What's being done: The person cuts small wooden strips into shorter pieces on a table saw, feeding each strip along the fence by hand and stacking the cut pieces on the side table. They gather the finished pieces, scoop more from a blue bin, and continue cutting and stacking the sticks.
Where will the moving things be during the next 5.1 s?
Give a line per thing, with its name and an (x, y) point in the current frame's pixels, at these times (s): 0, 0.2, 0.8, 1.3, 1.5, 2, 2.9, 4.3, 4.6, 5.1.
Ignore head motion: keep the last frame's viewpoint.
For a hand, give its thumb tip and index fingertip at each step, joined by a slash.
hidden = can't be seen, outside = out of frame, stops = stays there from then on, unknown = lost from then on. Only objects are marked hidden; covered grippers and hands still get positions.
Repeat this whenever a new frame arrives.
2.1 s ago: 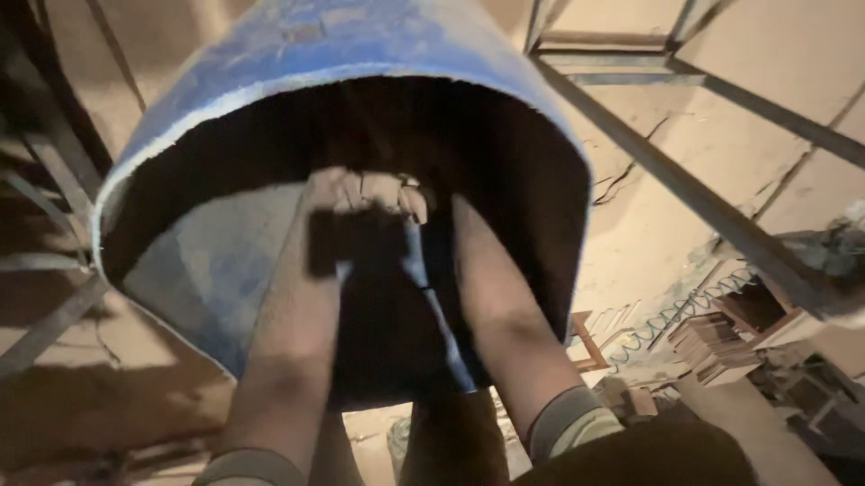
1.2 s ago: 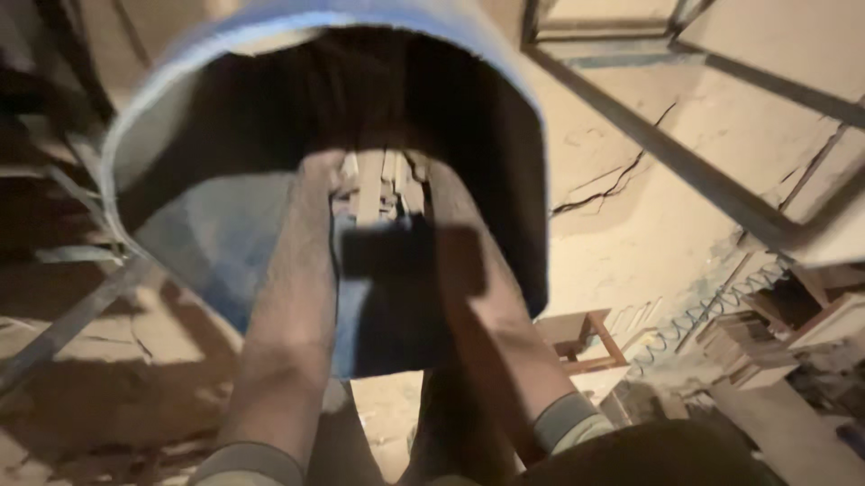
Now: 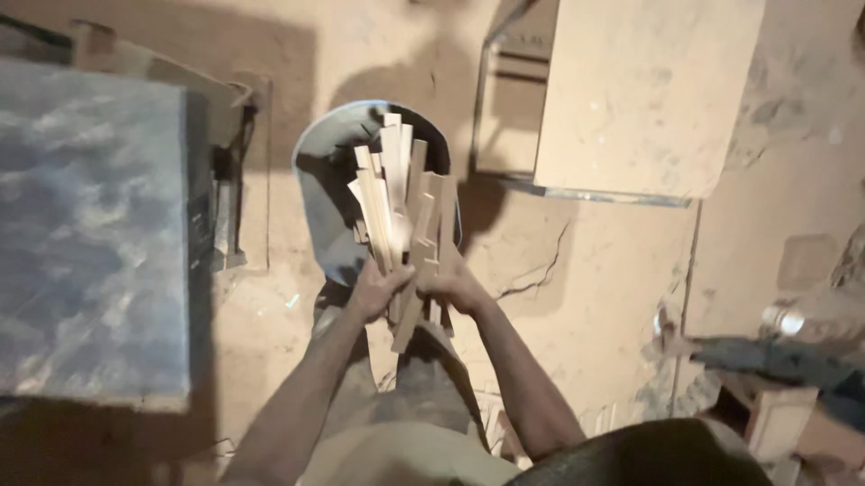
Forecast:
bundle of wooden strips: (401, 223) (377, 214) outside (131, 418) (5, 459) (41, 357) (43, 298) (89, 192) (94, 201) (58, 182)
left hand: (418, 266)/(407, 245) (394, 286)/(364, 227) (90, 304)/(26, 267) (71, 339)/(96, 270) outside (33, 358)/outside (90, 349)/outside (80, 214)/(86, 211) (102, 228)/(105, 222) (66, 214)/(42, 216)
right hand: (417, 283)/(414, 246) (413, 307)/(403, 246) (101, 329)/outside (109, 346)/(79, 311) (101, 355)/(43, 308) (97, 378)/(60, 269) (29, 303)/(22, 207) (82, 248)/(82, 76) (85, 260)/(29, 76) (82, 261)/outside

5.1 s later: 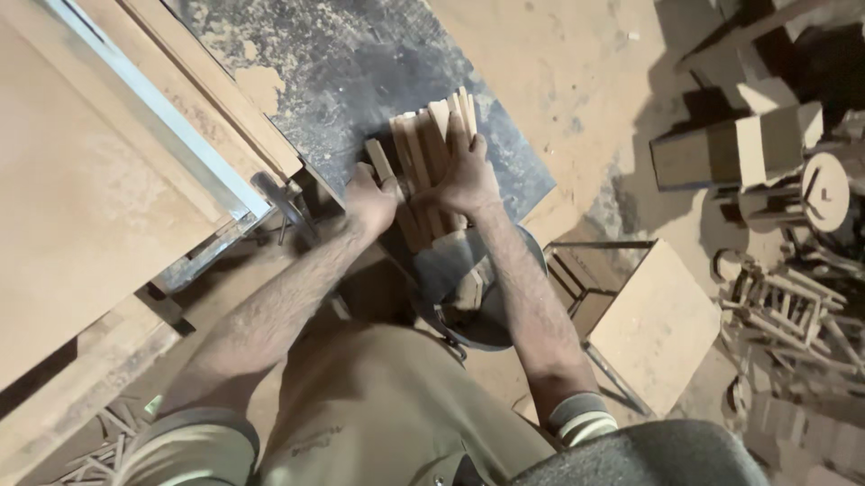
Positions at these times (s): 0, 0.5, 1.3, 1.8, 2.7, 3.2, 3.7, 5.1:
bundle of wooden strips: (432, 165) (423, 159) (441, 151) (443, 146) (453, 157) (465, 168) (441, 167) (431, 140)
wooden strip: (387, 182) (374, 183) (281, 234) (231, 153) (161, 76) (105, 22) hidden hidden
left hand: (396, 172)/(372, 160) (375, 173)/(373, 176) (259, 215)/(244, 206) (221, 133)/(203, 111) (187, 107)/(133, 52) (102, 34)/outside unknown
right hand: (413, 204)/(462, 110) (386, 194)/(444, 103) (419, 190)/(456, 89) (420, 187)/(458, 89) (435, 198)/(474, 106) (442, 205)/(489, 125) (425, 212)/(474, 121) (400, 169)/(448, 78)

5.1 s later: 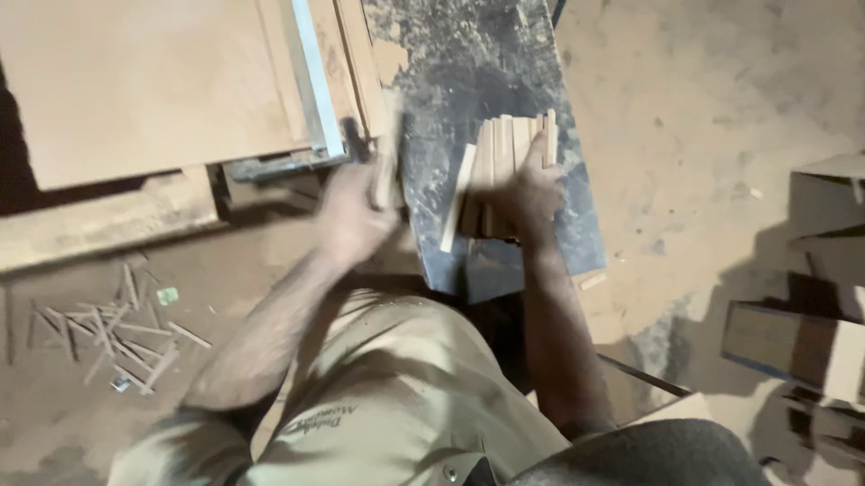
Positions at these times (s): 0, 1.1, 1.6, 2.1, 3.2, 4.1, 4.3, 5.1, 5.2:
bundle of wooden strips: (511, 175) (527, 184) (521, 192) (504, 185) (520, 167) (520, 166) (516, 167) (502, 168) (505, 164)
wooden strip: (387, 151) (322, 33) outside hidden hidden hidden hidden hidden hidden
wooden strip: (458, 197) (458, 197) (458, 197) (458, 197) (331, 131) outside outside hidden hidden
left hand: (384, 206)/(385, 173) (318, 47)/(314, 18) outside outside (331, 115)/(329, 102) (318, 55)/(307, 3) (309, 24)/outside (403, 22)/(407, 9) (442, 135)/(440, 109)
right hand: (471, 187)/(552, 129) (490, 214)/(565, 150) (486, 216)/(563, 160) (476, 208)/(556, 153) (476, 189)/(554, 128) (484, 194)/(557, 132) (479, 191)/(556, 133) (472, 191)/(556, 134) (472, 188)/(558, 126)

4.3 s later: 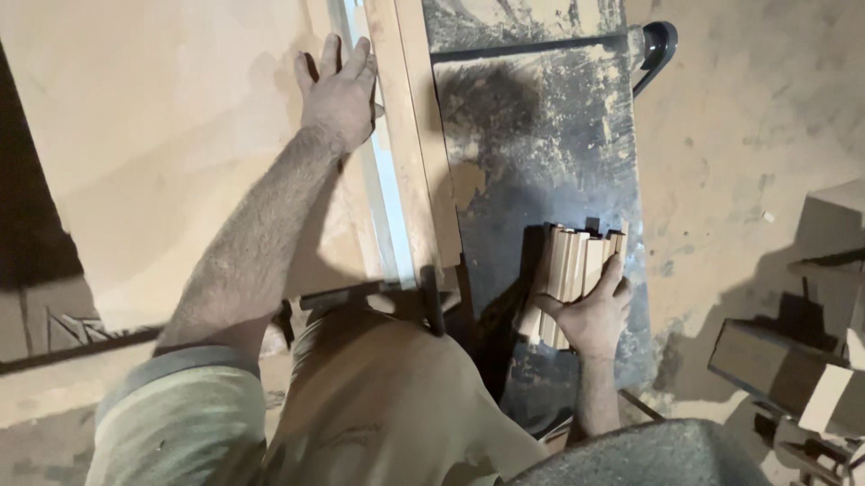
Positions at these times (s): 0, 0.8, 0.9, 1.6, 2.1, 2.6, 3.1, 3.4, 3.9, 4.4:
bundle of wooden strips: (578, 283) (565, 283) (568, 283) (576, 272) (578, 271) (576, 277) (577, 278) (570, 278) (569, 274) (572, 267)
wooden strip: (535, 290) (535, 290) (535, 290) (511, 259) (391, 200) (392, 185) (370, 86) (354, 17) hidden hidden
left hand: (374, 112)/(368, 54) (482, 134)/(487, 117) (506, 241)/(505, 211) (491, 283)/(491, 253) (398, 238)/(397, 218) (392, 217)/(389, 164) (372, 127)/(369, 69) (351, 51)/outside (486, 180)/(484, 176) (513, 293)/(514, 228)
right hand: (538, 300)/(623, 257) (532, 302)/(623, 259) (533, 301)/(627, 254) (534, 287)/(628, 237) (533, 288)/(620, 236) (533, 289)/(619, 242) (533, 292)/(619, 250) (533, 290)/(621, 250) (531, 294)/(622, 254) (528, 273)/(579, 233)

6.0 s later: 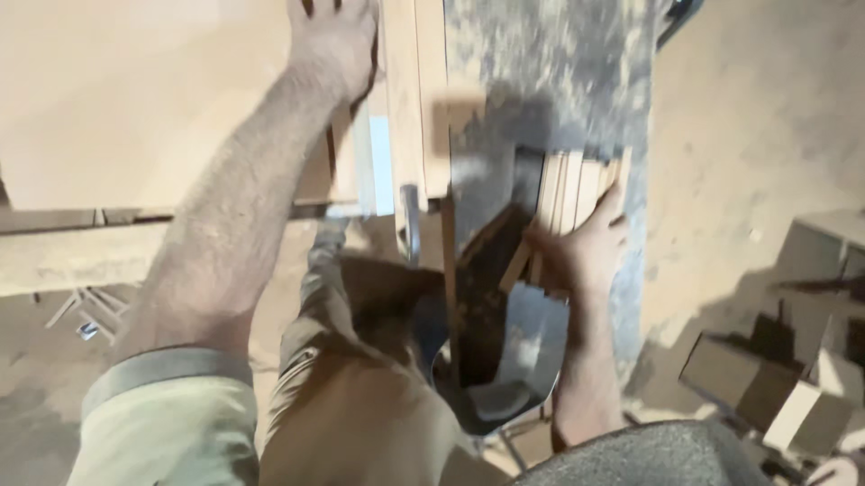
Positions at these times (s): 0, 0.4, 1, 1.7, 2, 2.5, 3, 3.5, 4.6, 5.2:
bundle of wooden strips: (574, 216) (578, 217) (566, 217) (570, 201) (578, 200) (584, 197) (584, 206) (584, 218) (568, 203) (577, 188)
wooden strip: (377, 54) outside hidden hidden hidden hidden hidden hidden hidden hidden
wooden strip: (522, 250) (522, 250) (522, 250) (523, 242) (475, 256) (374, 135) (367, 45) outside outside outside
left hand: (378, 67)/outside (378, 20)/outside outside (502, 242)/(522, 202) (446, 280)/(456, 227) (376, 136)/(373, 116) (374, 89)/(373, 36) outside (535, 199)/(531, 166) (548, 180)/(529, 144)
right hand: (531, 236)/(626, 184) (529, 238)/(624, 188) (526, 229)/(627, 185) (536, 201)/(629, 170) (534, 219)/(640, 146) (536, 210)/(640, 152) (537, 222)/(637, 168) (537, 233)/(635, 182) (537, 220)/(631, 175) (538, 203)/(645, 139)

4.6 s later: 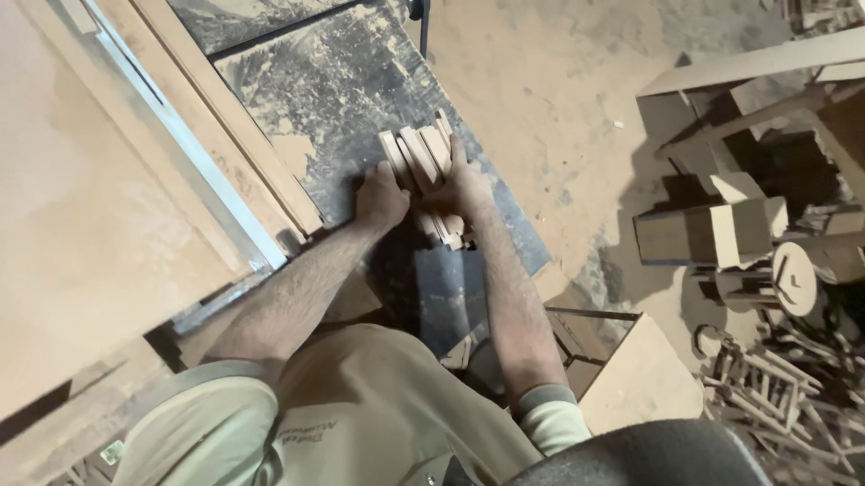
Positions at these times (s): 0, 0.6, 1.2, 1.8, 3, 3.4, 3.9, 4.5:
bundle of wooden strips: (430, 178) (427, 164) (425, 156) (433, 164) (437, 175) (428, 177) (427, 166) (428, 155)
wooden strip: (396, 169) (380, 173) (259, 220) (265, 222) (139, 68) hidden hidden hidden
wooden strip: hidden hidden (380, 191) (380, 191) (380, 191) (380, 191) (375, 176) (239, 206)
left hand: (409, 190)/(391, 169) (405, 170)/(376, 154) (259, 221)/(244, 205) (262, 234)/(243, 197) (141, 84)/(121, 46) outside (385, 201)/(382, 174) (253, 208)/(241, 188)
right hand: (416, 203)/(459, 133) (406, 190)/(447, 104) (398, 187)/(438, 102) (406, 191)/(445, 113) (413, 203)/(460, 133) (408, 207)/(459, 138) (398, 182)/(454, 120) (398, 176)/(445, 100)

